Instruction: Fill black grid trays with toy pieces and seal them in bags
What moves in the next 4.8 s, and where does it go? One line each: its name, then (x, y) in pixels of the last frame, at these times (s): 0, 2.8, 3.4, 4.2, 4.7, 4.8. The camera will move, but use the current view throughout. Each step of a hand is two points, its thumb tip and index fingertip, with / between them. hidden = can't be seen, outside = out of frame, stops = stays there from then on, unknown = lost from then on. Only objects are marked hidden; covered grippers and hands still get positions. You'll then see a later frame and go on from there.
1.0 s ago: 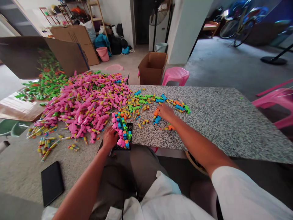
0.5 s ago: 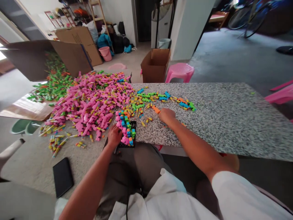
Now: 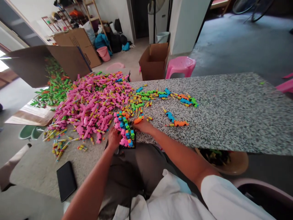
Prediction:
orange toy piece: (180, 123) (134, 126) hidden hidden hidden hidden
blue toy piece: (170, 116) (170, 116) (170, 116) (151, 104) (132, 113) (131, 112)
right hand: (133, 126)/(134, 127) (134, 133)/(134, 134) (162, 109)/(159, 107) (142, 117)/(143, 117) (131, 124)/(131, 124) (130, 124)/(131, 124)

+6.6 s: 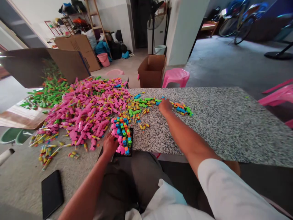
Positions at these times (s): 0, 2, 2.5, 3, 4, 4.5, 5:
blue toy piece: (159, 103) (130, 124) hidden hidden hidden hidden hidden
green toy piece: (157, 100) (157, 100) (157, 100) hidden (151, 114) (134, 120) (129, 119)
right hand: (161, 103)/(161, 101) (131, 132)/(132, 132) (133, 131)/(133, 131) (159, 103)/(158, 102) (143, 121)/(143, 122) (131, 128)/(133, 130) (131, 128)/(130, 129)

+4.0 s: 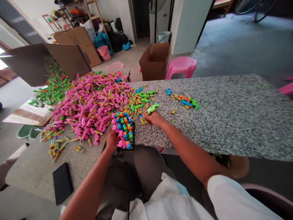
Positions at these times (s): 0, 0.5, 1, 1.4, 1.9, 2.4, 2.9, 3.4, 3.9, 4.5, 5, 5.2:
black grid tray with colorful toys: (125, 132) (125, 132) (126, 129) (127, 127) (135, 133) (115, 140) (116, 133) stops
green toy piece: (153, 108) (135, 115) (130, 114) hidden hidden hidden hidden hidden hidden hidden hidden hidden
green toy piece: hidden hidden hidden hidden hidden hidden hidden hidden hidden (138, 102) (126, 110) (121, 113)
right hand: (145, 116)/(146, 117) (133, 122)/(136, 125) (133, 123)/(132, 124) (147, 125)/(146, 125) (147, 142)/(147, 137) (130, 133)/(125, 131) (143, 109)/(142, 107) (151, 106)/(151, 106) (153, 99)/(154, 97) (135, 114)/(136, 113) (123, 120)/(124, 121) (121, 120)/(122, 121)

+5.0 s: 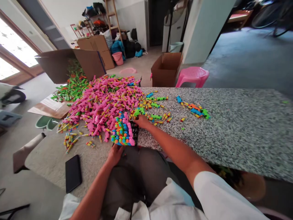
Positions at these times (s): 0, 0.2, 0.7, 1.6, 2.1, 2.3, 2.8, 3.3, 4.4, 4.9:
green toy piece: (137, 112) (132, 115) (130, 114) (135, 111) (129, 116) (128, 116) (130, 114) (128, 116) stops
right hand: (133, 121)/(134, 123) (131, 121)/(132, 122) (131, 122)/(131, 122) (132, 121)/(132, 120) (131, 121)/(130, 122) (130, 121)/(131, 122) (130, 121)/(131, 122) (129, 123)/(131, 122) (156, 105)/(156, 104) (152, 109)/(153, 108)

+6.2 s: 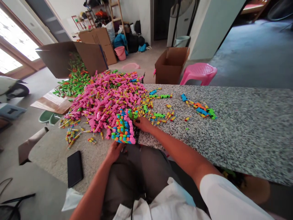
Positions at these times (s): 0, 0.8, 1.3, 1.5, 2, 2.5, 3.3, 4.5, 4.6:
green toy piece: (159, 116) (159, 116) (159, 116) (159, 116) (159, 116) (159, 116) (146, 139) (129, 174) (130, 175)
left hand: (125, 142)/(126, 140) (125, 142)/(126, 140) (125, 142)/(125, 142) (125, 142)/(126, 141) (126, 142)/(126, 139) (125, 142)/(125, 141) (142, 160)/(135, 145) (139, 170)/(135, 168) (139, 172)/(135, 167)
right hand: (134, 123)/(135, 125) (134, 124)/(134, 124) (133, 124)/(133, 123) (133, 124)/(134, 124) (133, 124)/(134, 125) (136, 122)/(136, 123) (149, 145)/(145, 140) (139, 167)/(138, 161) (138, 168)/(137, 163)

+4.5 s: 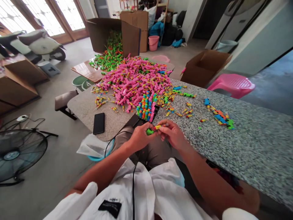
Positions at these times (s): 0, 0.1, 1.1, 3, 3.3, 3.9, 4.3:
green toy piece: (150, 131) (150, 132) (152, 138) hidden hidden hidden hidden
green toy piece: (166, 100) (166, 100) (166, 100) (166, 100) (166, 100) (166, 98) (167, 105)
left hand: (156, 133)/(153, 132) (156, 135)/(153, 131) (158, 141)/(154, 139) (141, 117)/(141, 117) (143, 117)/(142, 118) (129, 116)/(129, 114) (155, 122)/(157, 114)
right hand: (160, 129)/(159, 126) (158, 129)/(156, 127) (158, 138)/(157, 136) (155, 113)/(154, 112) (177, 109)/(176, 109) (165, 100)/(167, 99) (166, 109)/(168, 108)

